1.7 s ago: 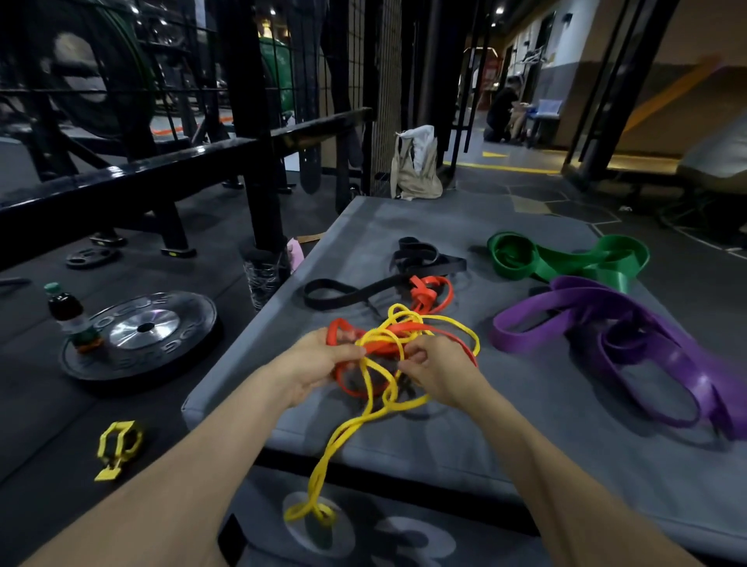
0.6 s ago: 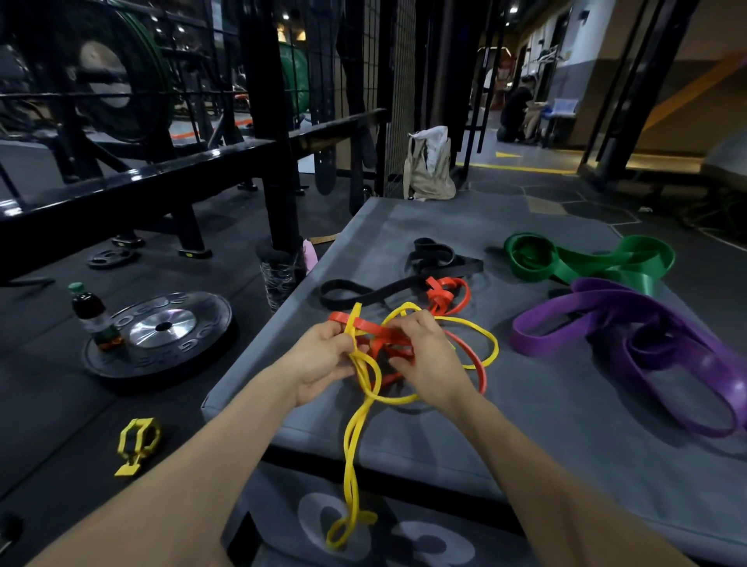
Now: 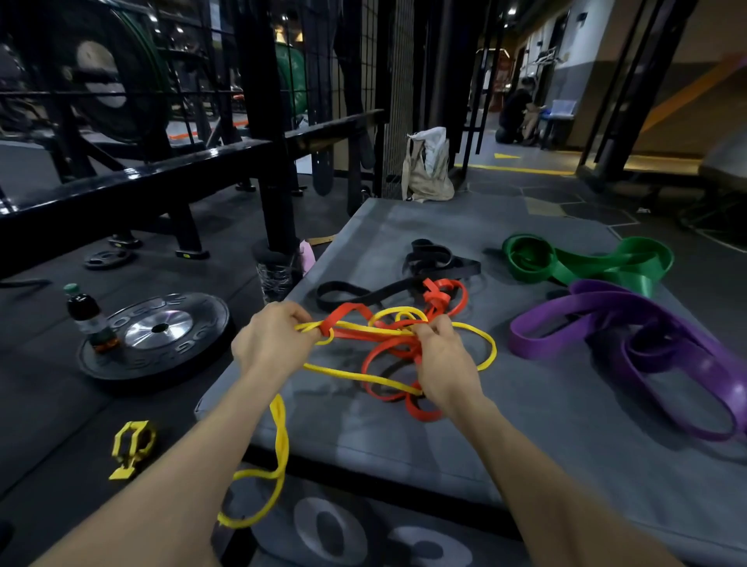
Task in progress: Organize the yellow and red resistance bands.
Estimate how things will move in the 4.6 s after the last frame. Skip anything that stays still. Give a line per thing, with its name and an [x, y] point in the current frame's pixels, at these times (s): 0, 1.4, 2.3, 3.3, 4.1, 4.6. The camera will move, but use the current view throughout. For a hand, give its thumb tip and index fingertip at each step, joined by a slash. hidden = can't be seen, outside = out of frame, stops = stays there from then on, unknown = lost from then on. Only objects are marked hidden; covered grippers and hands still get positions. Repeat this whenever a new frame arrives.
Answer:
yellow resistance band: [356, 345] [392, 369] [394, 357] [379, 357] [377, 352] [377, 337]
red resistance band: [399, 345] [416, 358] [397, 362] [378, 369] [403, 345] [384, 345]
left hand: [327, 321]/[309, 320] [403, 318]/[395, 350] [398, 341]/[407, 342] [376, 339]/[380, 341] [373, 310]/[381, 309] [375, 300]/[388, 288]
right hand: [429, 355]/[415, 336] [421, 360]/[410, 344] [405, 348]/[406, 337] [408, 356]/[401, 363] [462, 313]/[458, 313] [399, 344]/[403, 294]

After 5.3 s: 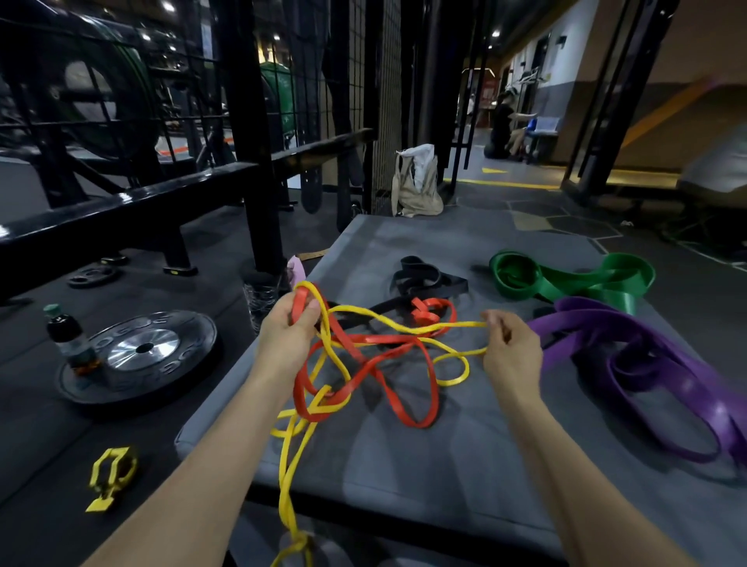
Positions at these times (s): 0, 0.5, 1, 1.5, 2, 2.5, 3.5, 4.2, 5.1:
yellow resistance band: [341, 368] [336, 366] [345, 370] [352, 381] [338, 386] [348, 386] [383, 375] [408, 380] [437, 397]
red resistance band: [376, 360] [370, 365] [352, 376] [358, 387] [360, 372] [370, 385] [395, 355] [386, 408] [386, 425]
left hand: [317, 299]/[326, 299] [318, 295]/[332, 294] [318, 288]/[321, 269] [320, 323]/[315, 343] [321, 304]/[329, 297] [297, 329]/[301, 340] [391, 262]/[394, 229] [410, 241]/[451, 217] [386, 444]/[356, 417]
right hand: [494, 315]/[482, 321] [461, 359]/[447, 348] [361, 366]/[367, 375] [394, 393]/[380, 377] [390, 340]/[398, 357] [468, 326]/[465, 338] [490, 236]/[521, 276] [406, 242]/[414, 252] [522, 292]/[514, 293]

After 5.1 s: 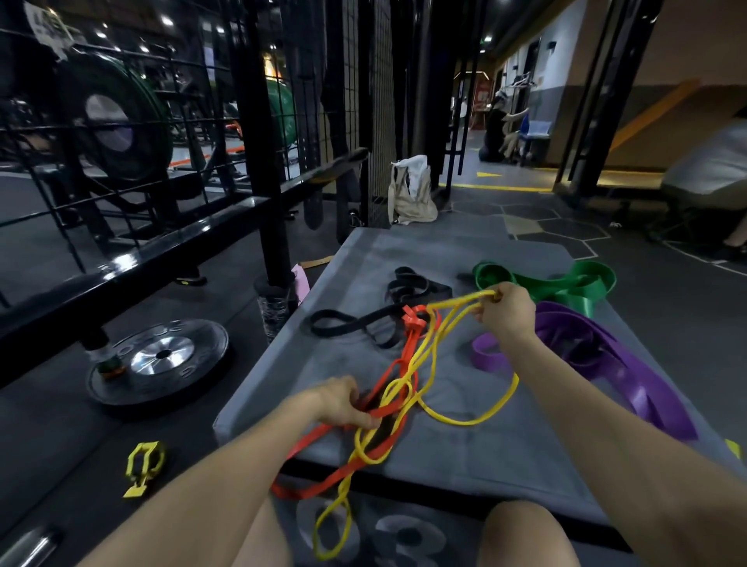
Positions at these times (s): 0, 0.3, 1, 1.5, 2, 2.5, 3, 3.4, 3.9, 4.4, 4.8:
yellow resistance band: [418, 386] [405, 385] [397, 378] [398, 374] [429, 358] [427, 344] [437, 351] [430, 347] [411, 371] [401, 373] [384, 371]
red resistance band: [379, 409] [374, 421] [362, 354] [359, 321] [398, 320] [399, 306] [409, 318] [433, 296] [434, 335] [417, 370] [430, 367]
left hand: [378, 423]/[356, 404] [365, 436]/[338, 439] [368, 335]/[364, 327] [379, 295]/[384, 283] [355, 269]/[357, 275] [360, 258]/[365, 231] [420, 239]/[422, 251] [349, 257]/[358, 265] [347, 254]/[360, 260] [362, 250]/[377, 248] [350, 270]/[365, 266]
right hand: [483, 302]/[477, 303] [477, 324]/[469, 318] [466, 358]/[444, 341] [373, 321]/[387, 325] [434, 256]/[427, 262] [436, 260]/[424, 236] [412, 266]/[411, 268] [518, 258]/[510, 264] [476, 287]/[480, 298] [411, 332]/[398, 327] [391, 389]/[397, 364]

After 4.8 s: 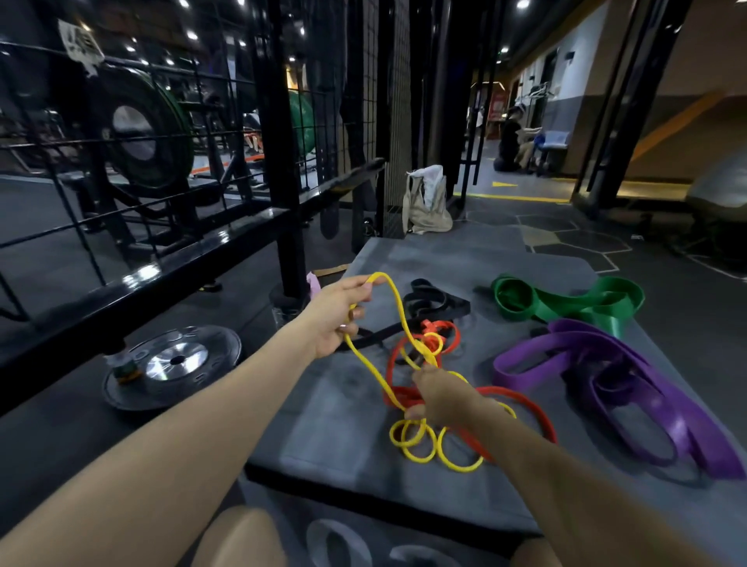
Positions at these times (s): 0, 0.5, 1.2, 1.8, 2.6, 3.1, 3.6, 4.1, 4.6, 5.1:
yellow resistance band: [403, 392] [420, 361] [386, 345] [411, 308] [443, 332] [420, 321] [403, 333] [402, 305] [400, 282] [410, 298]
red resistance band: [449, 388] [455, 361] [419, 357] [445, 321] [455, 344] [437, 334] [429, 349] [444, 330] [452, 336] [450, 341]
left hand: [370, 287]/[385, 283] [344, 252]/[362, 246] [364, 197]/[375, 192] [367, 212]/[375, 216] [445, 274]/[442, 282] [415, 249]/[425, 245] [403, 250]/[413, 250] [406, 242]/[401, 247] [377, 207]/[365, 210] [329, 216]/[342, 237]
right hand: [409, 410]/[414, 383] [417, 328]/[433, 325] [429, 292]/[436, 263] [465, 207]/[468, 225] [507, 228]/[505, 234] [486, 267]/[464, 261] [428, 288]/[439, 291] [452, 208]/[452, 226] [479, 219]/[473, 235] [508, 229]/[495, 245]

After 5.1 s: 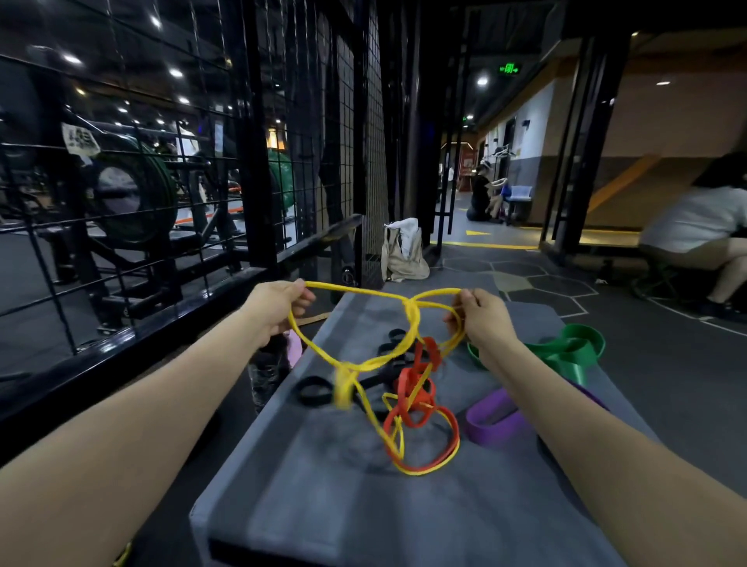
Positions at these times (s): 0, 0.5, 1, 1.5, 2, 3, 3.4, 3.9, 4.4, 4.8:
yellow resistance band: [379, 357] [404, 392] [401, 377] [383, 405] [366, 415] [368, 401] [377, 400] [398, 413] [396, 416] [371, 395]
red resistance band: [418, 397] [416, 405] [413, 401] [401, 402] [401, 408] [387, 414] [391, 418] [399, 427] stops
left hand: [302, 280]/[315, 299] [345, 334]/[335, 332] [357, 323]/[364, 335] [284, 337]/[283, 354] [331, 328]/[336, 338] [310, 340]/[287, 363] [283, 346]/[270, 355] [440, 363]/[441, 357] [415, 394]/[410, 381] [369, 340]/[358, 347]
right hand: [466, 290]/[455, 305] [457, 301]/[449, 318] [500, 326]/[495, 328] [515, 361]/[511, 364] [436, 391]/[443, 396] [463, 299]/[477, 320] [457, 279]/[464, 323] [416, 258]/[413, 315] [393, 282]/[403, 316] [451, 327]/[456, 326]

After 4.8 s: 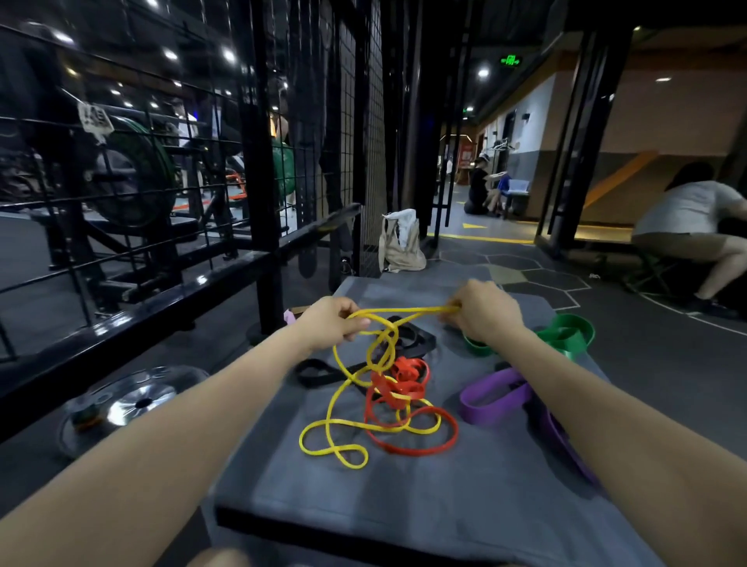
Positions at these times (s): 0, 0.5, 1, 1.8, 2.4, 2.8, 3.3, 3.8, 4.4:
yellow resistance band: [371, 372] [368, 366] [370, 337] [347, 367] [335, 366] [344, 355] [385, 348] [438, 342] [455, 373]
red resistance band: [403, 397] [403, 397] [403, 397] [403, 397] [403, 397] [386, 388] [402, 381] [419, 382] [428, 394]
left hand: [370, 321]/[360, 326] [352, 339]/[345, 321] [402, 304]/[398, 285] [327, 265]/[325, 297] [305, 286]/[320, 292] [335, 279]/[347, 280] [380, 332]/[373, 337] [393, 386]/[381, 389] [383, 413]/[386, 406]
right hand: [449, 309]/[453, 309] [416, 282]/[432, 294] [420, 215]/[408, 205] [407, 327]/[406, 327] [347, 350]/[361, 360] [356, 330]/[365, 343] [410, 297]/[403, 315] [483, 297]/[468, 313] [525, 349]/[514, 360]

